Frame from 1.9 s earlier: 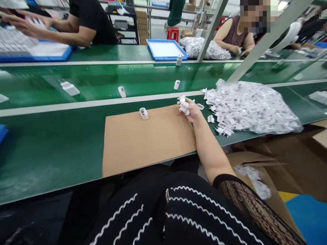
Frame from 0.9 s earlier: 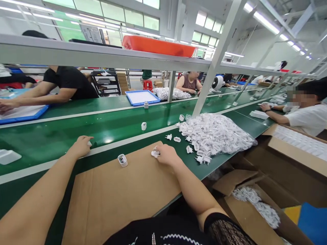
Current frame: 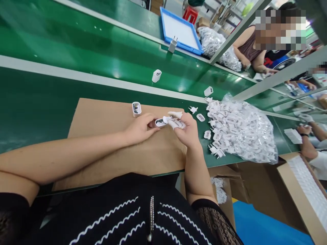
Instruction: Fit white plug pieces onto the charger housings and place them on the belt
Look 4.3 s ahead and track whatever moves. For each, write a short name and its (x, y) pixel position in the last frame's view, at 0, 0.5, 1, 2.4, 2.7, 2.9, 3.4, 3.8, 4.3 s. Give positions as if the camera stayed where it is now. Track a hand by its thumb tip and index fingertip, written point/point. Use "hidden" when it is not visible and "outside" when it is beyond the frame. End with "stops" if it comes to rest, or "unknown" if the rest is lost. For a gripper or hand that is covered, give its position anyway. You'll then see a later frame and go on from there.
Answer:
white charger housing: (160, 122) (158, 122) (158, 123) (79, 33) stops
white charger housing: (156, 76) (156, 76) (156, 76) (112, 59) (138, 79) (157, 93) (146, 113) (155, 117) (155, 117)
bunch of white plug pieces: (175, 122) (169, 125) (166, 124) (177, 117) (176, 117) (179, 114) (177, 116) (169, 119) (169, 119)
left hand: (160, 128)/(161, 122) (163, 128)/(160, 127) (163, 128)/(163, 122) (119, 60)/(106, 45) unknown
right hand: (171, 122)/(168, 115) (168, 122)/(164, 117) (167, 125)/(163, 124) (174, 111)/(175, 107) (173, 117)/(176, 108) (176, 117)/(178, 108) (172, 118)/(173, 110) (174, 126)/(166, 123) (166, 123)/(169, 118)

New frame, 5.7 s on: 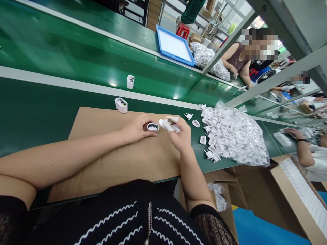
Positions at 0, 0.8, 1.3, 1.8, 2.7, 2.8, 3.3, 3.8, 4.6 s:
white charger housing: (153, 127) (150, 128) (152, 100) (134, 78) (117, 76) stops
white charger housing: (130, 82) (130, 82) (130, 82) (130, 82) (147, 128) (148, 128) (151, 129) (146, 128) (151, 130)
bunch of white plug pieces: (168, 125) (157, 127) (174, 122) (174, 119) (170, 123) (168, 124) (162, 128) (156, 129) (156, 126)
left hand: (156, 134)/(153, 127) (155, 131)/(148, 132) (154, 105)/(150, 103) (135, 81)/(129, 71) (154, 136)/(151, 126) (156, 136)/(152, 125) (158, 141)/(154, 128) (157, 134)/(150, 131) (155, 132)/(150, 131)
right hand: (167, 124)/(165, 119) (158, 127)/(153, 124) (176, 111)/(172, 111) (174, 115)/(174, 111) (167, 122)/(167, 118) (166, 123)/(165, 119) (157, 128)/(158, 124) (158, 128)/(153, 123) (159, 129)/(154, 128)

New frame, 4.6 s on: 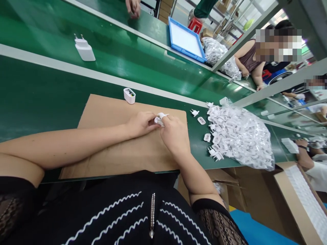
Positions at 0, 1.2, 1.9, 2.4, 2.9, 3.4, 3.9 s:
white charger housing: (158, 120) (91, 54) stops
white charger housing: (129, 96) (129, 96) (162, 121) (158, 121) (159, 120) (163, 123) (163, 107)
bunch of white plug pieces: (162, 118) (192, 115) (172, 118) (164, 120) (165, 119) (164, 119) (197, 111)
white two-pin plug piece: (201, 120) (201, 120) (201, 120) (201, 120) (201, 120) (201, 120) (205, 109)
left hand: (160, 125)/(156, 123) (134, 76)/(129, 66) (163, 128)/(163, 121) (164, 126)/(160, 126) (164, 127)/(164, 122) (161, 126)/(156, 122) (159, 110)/(155, 107)
right hand: (166, 122)/(160, 121) (190, 116)/(192, 111) (169, 117)/(168, 113) (167, 122)/(160, 120) (167, 123)/(162, 123) (167, 123)/(162, 124) (196, 113)/(199, 109)

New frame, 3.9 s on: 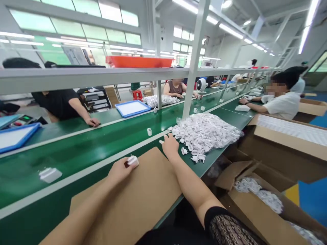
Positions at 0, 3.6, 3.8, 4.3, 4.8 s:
white charger housing: (132, 161) (32, 185) (32, 185) (32, 185) hidden
white charger housing: (149, 132) (131, 173) (132, 173) (136, 169) (101, 146)
bunch of white plug pieces: (162, 142) (147, 163) (149, 162) (150, 164) (191, 158)
left hand: (135, 164)/(133, 163) (144, 170)/(145, 170) (145, 170)/(145, 165) (144, 169)/(144, 170) (106, 146)/(102, 148)
right hand: (162, 143)/(163, 139) (145, 165)/(142, 163) (150, 164)/(145, 164) (150, 165)/(146, 158) (191, 158)/(200, 155)

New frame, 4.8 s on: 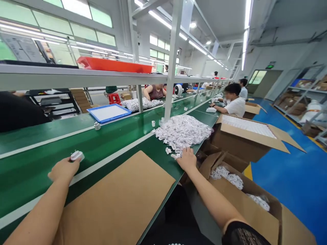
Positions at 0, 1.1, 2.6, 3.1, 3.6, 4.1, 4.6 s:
white charger housing: (77, 157) (38, 176) (38, 176) (38, 176) (38, 176) hidden hidden
bunch of white plug pieces: (175, 156) (167, 152) (147, 149) (149, 149) (143, 151) (139, 162) (139, 163)
left hand: (80, 157)/(74, 160) (83, 154)/(82, 152) (136, 146)/(130, 148) (141, 152)/(136, 151) (133, 142)/(134, 145) (138, 138)/(136, 137) (151, 131)/(149, 128)
right hand: (175, 155)/(183, 152) (169, 156)/(168, 149) (145, 142)/(142, 144) (143, 146)/(143, 147) (143, 152)/(141, 150) (139, 165)/(137, 162) (139, 165)/(137, 162)

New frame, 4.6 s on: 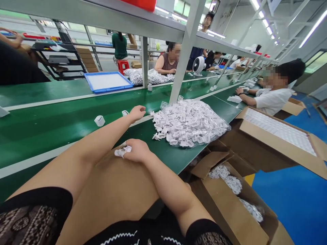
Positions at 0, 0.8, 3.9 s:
white charger housing: (100, 120) (100, 120) (36, 199)
bunch of white plug pieces: (122, 152) (124, 147) (88, 173)
left hand: (148, 114)/(147, 109) (123, 111)/(123, 106) (89, 181)/(90, 178)
right hand: (122, 155)/(120, 150) (125, 152)/(121, 146) (85, 176)/(88, 174)

